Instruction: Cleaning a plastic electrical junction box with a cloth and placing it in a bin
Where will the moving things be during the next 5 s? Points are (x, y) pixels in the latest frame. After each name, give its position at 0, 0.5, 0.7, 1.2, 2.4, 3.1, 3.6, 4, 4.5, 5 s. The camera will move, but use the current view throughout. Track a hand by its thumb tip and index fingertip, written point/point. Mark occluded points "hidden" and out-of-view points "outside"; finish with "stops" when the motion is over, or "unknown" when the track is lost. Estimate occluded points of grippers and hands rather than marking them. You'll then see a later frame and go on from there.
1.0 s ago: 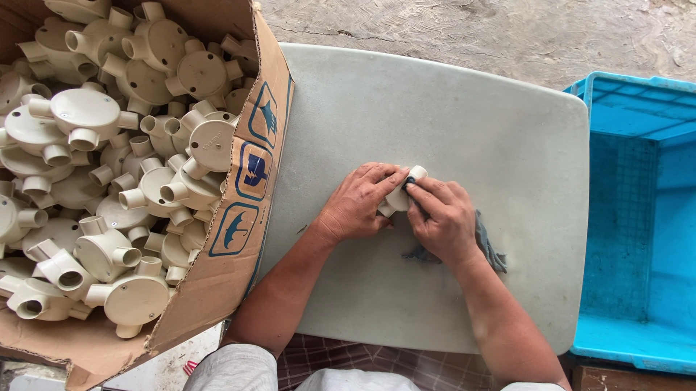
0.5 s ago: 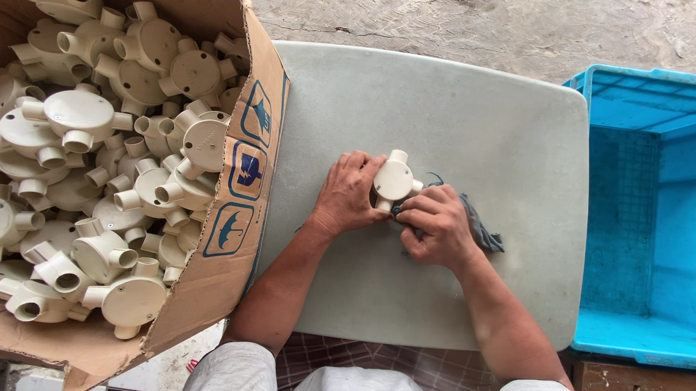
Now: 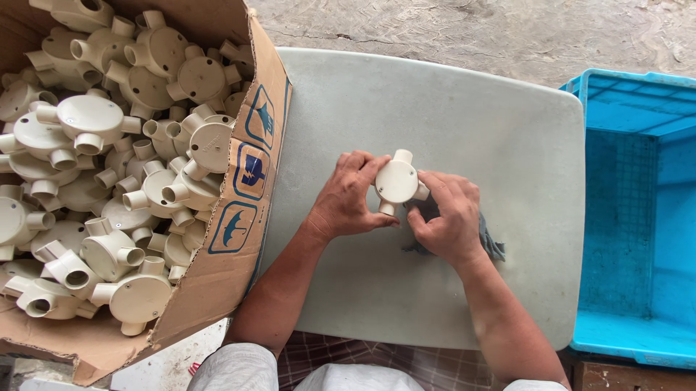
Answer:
white plastic junction box: (397, 181) (445, 200) (506, 213) (635, 264) (612, 306) (570, 305) (576, 308) (578, 305) (578, 305) hidden
left hand: (399, 227)/(388, 159) (438, 250)/(435, 174) (484, 260)/(499, 184) (602, 305)/(638, 232) (601, 323)/(600, 296) (552, 312)/(547, 306) (568, 300)/(559, 299) (618, 316)/(623, 308) (650, 316)/(659, 298) (492, 268)/(499, 238)
right hand: (409, 208)/(418, 175) (468, 221)/(465, 195) (525, 238)/(529, 211) (639, 290)/(662, 267) (624, 327)/(620, 316) (582, 328)/(570, 321) (612, 322)/(602, 307) (666, 331)/(657, 319) (669, 320)/(679, 308) (518, 269)/(527, 252)

